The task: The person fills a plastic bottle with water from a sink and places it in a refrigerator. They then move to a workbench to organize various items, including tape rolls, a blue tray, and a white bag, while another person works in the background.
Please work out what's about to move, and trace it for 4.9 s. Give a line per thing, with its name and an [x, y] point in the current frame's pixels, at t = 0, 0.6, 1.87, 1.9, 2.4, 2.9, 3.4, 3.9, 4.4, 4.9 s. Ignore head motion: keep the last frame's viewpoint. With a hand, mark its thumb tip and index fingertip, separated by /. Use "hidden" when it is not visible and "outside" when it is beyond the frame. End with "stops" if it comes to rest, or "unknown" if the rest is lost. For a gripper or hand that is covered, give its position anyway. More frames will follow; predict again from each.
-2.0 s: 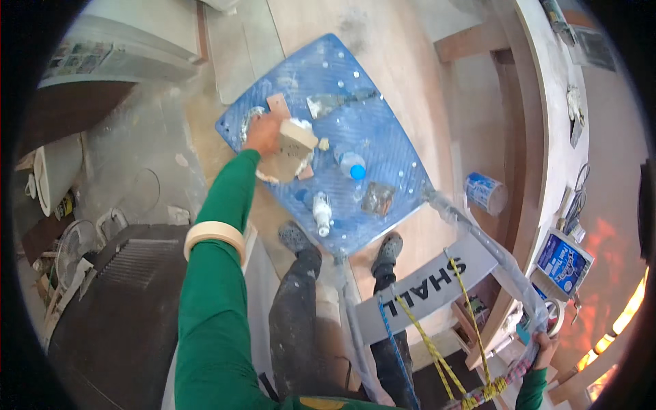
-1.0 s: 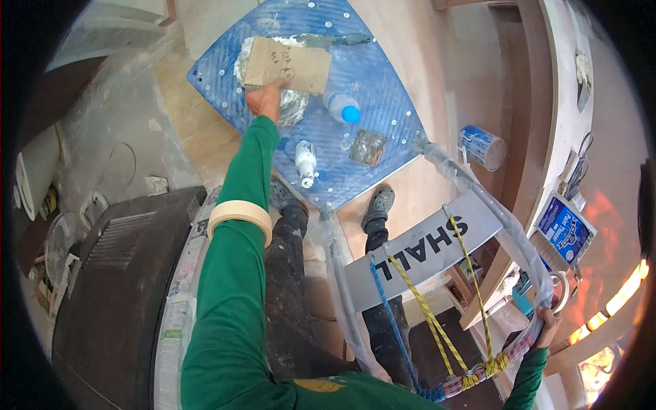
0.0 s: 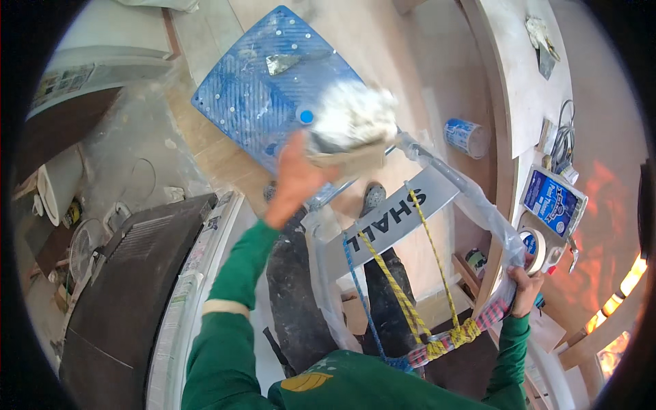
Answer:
cardboard piece with writing: [354, 159] [356, 173] hidden hidden outside hidden [554, 359] hidden hidden hidden
crumpled stained white rag: [351, 118] [356, 148] hidden hidden hidden hidden outside hidden hidden hidden
masking tape roll: [532, 251] [535, 251] [505, 186] [506, 183] [597, 112] hidden hidden hidden hidden hidden
flat black scraper: hidden hidden [503, 237] [507, 234] [594, 186] hidden hidden hidden hidden hidden
left hand: [330, 163]/[301, 134] [341, 156]/[340, 134] unknown
right hand: [516, 269]/[520, 254] [520, 272]/[523, 256] [502, 192]/[491, 189] [502, 190]/[491, 188] [599, 131]/[575, 139] unknown

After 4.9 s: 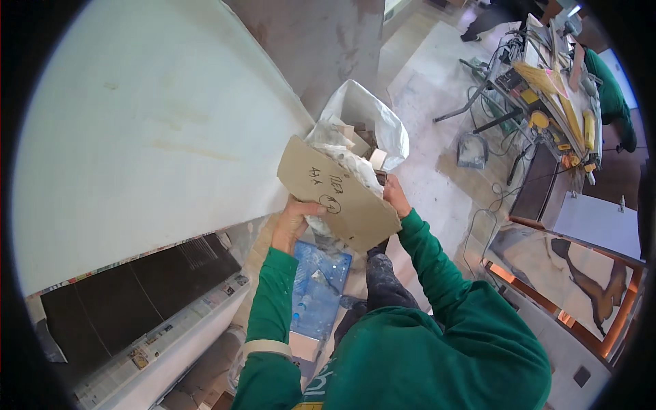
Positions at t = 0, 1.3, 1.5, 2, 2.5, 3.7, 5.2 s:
cardboard piece with writing: [338, 193] [323, 137] [334, 132] [408, 122] [416, 137] [290, 227] hidden
crumpled stained white rag: [343, 159] [326, 181] [324, 176] [329, 148] [334, 150] [281, 264] [270, 294]
stained square metal scraper: hidden [377, 172] [385, 174] [435, 179] [434, 196] [355, 246] [368, 138]
masking tape roll: [377, 160] [389, 136] [398, 141] [450, 153] [451, 174] [361, 204] hidden
flat black scraper: [379, 246] [396, 201] [395, 201] [429, 206] [424, 222] [377, 268] [384, 180]
left hand: [321, 211]/[324, 181] [313, 144]/[315, 140] [303, 145]/[313, 139] [319, 151]/[321, 145] [325, 150]/[328, 144] [275, 246]/[270, 237] [263, 298]/[257, 289]
right hand: [368, 180]/[359, 175] [375, 154]/[373, 150] [386, 154]/[383, 148] [441, 160]/[434, 152] [443, 178]/[437, 168] [352, 222]/[347, 211] [373, 140]/[381, 144]

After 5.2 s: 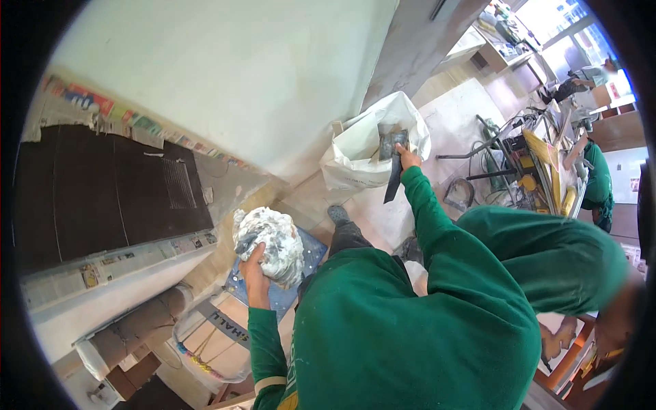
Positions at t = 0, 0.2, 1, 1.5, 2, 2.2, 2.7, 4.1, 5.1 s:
crumpled stained white rag: [270, 244] [267, 232] [265, 206] [257, 221] [216, 209] [161, 250] [204, 261] [265, 389] outside
stained square metal scraper: [393, 142] [377, 143] [396, 144] hidden hidden hidden hidden hidden hidden
masking tape roll: hidden hidden hidden [340, 157] [309, 160] [296, 162] [260, 158] [235, 338] [235, 358]
flat black scraper: [394, 180] [389, 195] [410, 171] [397, 172] [371, 170] [360, 169] [326, 166] [275, 318] [270, 362]
left hand: [264, 245]/[256, 237] [262, 234]/[253, 229] [263, 216]/[257, 211] [247, 244]/[249, 234] [268, 302]/[233, 271] [292, 366]/[220, 313] [222, 250]/[213, 243] [275, 397]/[273, 393] outside
right hand: [397, 145]/[401, 151] [387, 147]/[389, 153] [403, 136]/[403, 135] [356, 166]/[349, 157] [313, 168]/[303, 164] [316, 164]/[308, 162] [270, 159]/[267, 158] [236, 338]/[234, 334] [234, 361]/[234, 355]

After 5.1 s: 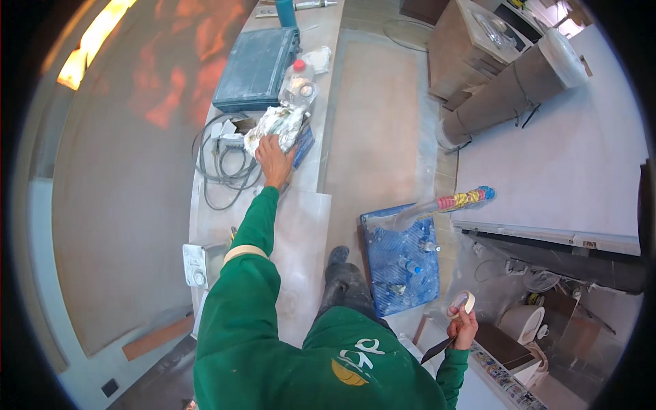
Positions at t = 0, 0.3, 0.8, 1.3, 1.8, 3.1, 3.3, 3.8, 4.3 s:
masking tape roll: [461, 304] [462, 285] [454, 274] [435, 305] [472, 312] [410, 129] [371, 120] [413, 113] [455, 113]
flat black scraper: [437, 350] [442, 336] [438, 347] [405, 362] [422, 357] [451, 293] [398, 323] [288, 304] [337, 283]
left hand: [296, 149]/[278, 135] [299, 149]/[279, 135] [447, 295]/[458, 260] [423, 306]/[429, 293] [465, 324]/[483, 318] [494, 206]/[491, 198] [462, 191]/[460, 175] [444, 202]/[444, 197] [460, 200]/[461, 197]
right hand: [464, 307]/[462, 305] [452, 297]/[454, 291] [437, 311]/[445, 295] [434, 326]/[439, 300] [460, 327]/[461, 300] [483, 250]/[477, 239] [434, 309]/[429, 304] [313, 302]/[313, 302] [365, 278]/[356, 279]

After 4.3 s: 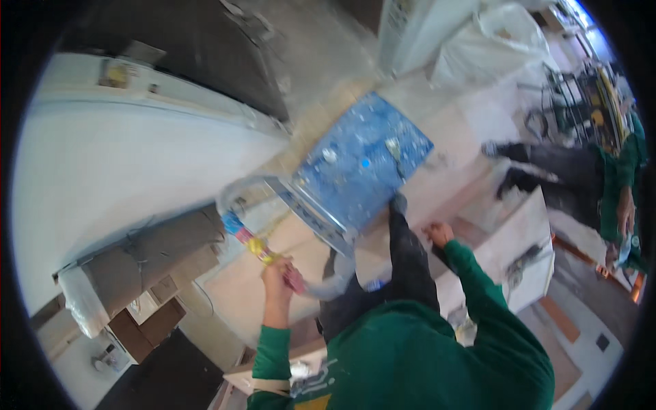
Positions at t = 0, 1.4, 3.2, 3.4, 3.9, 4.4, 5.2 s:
blue platform cart: [357, 169] [349, 158] [357, 170] [345, 177] [335, 188] [334, 185] [332, 181]
clear bottle with blue cap: [365, 163] [333, 176] [422, 235] [415, 265] [408, 292] [458, 305] [482, 295]
small white bottle: [329, 156] [328, 154] [431, 215] [431, 241] [430, 267] [482, 284] [503, 274]
masking tape roll: [271, 385] hidden [315, 280] [307, 303] [253, 333] [243, 341] [244, 328]
flat black scraper: [443, 256] [350, 173] hidden hidden hidden hidden [497, 317]
left hand: [287, 260]/[285, 263] [283, 280]/[284, 283] [304, 222]/[309, 224] [284, 233]/[288, 232] [260, 248]/[255, 256] [246, 241]/[241, 248] [235, 236]/[236, 243]
right hand: [422, 231]/[426, 234] [327, 170]/[332, 149] [440, 220]/[449, 207] [434, 252]/[447, 235] [426, 283]/[441, 267] [477, 296]/[491, 283] [500, 288]/[512, 276]

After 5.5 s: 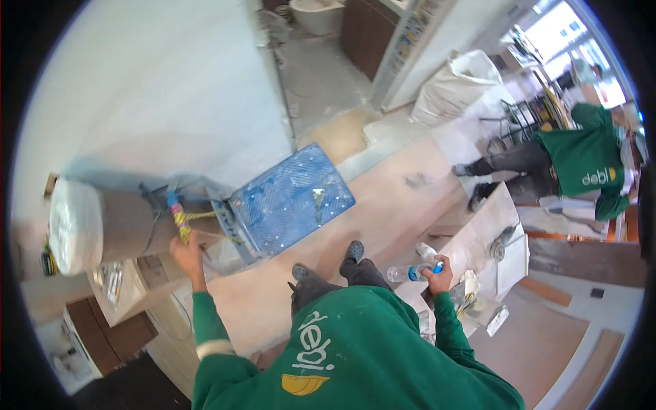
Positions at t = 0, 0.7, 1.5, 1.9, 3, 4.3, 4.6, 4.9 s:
clear bottle with blue cap: [410, 274] [381, 263] [355, 239] [416, 232] [447, 296] [282, 330] [299, 339] [313, 349]
small white bottle: [428, 255] [398, 248] [367, 229] [431, 212] [457, 301] [289, 336] [298, 353] [308, 363]
putty knife: [318, 202] [318, 202] [323, 195] [347, 183] [473, 205] [409, 362] stops
masking tape roll: [213, 346] [256, 283] [261, 240] [239, 228] hidden [466, 312] [459, 316] [461, 320]
flat black scraper: [427, 298] [392, 286] [424, 271] [444, 261] [427, 327] hidden hidden hidden
left hand: [196, 232]/[185, 238] [302, 239]/[300, 243] [318, 213]/[316, 217] [329, 200]/[326, 203] [460, 197]/[456, 193] [390, 351]/[387, 378] stops
right hand: [423, 269]/[436, 258] [391, 265]/[404, 258] [355, 246]/[369, 239] [410, 241]/[426, 230] [444, 290]/[453, 298] [290, 325]/[282, 336] [299, 340]/[291, 350] [310, 351]/[302, 359]

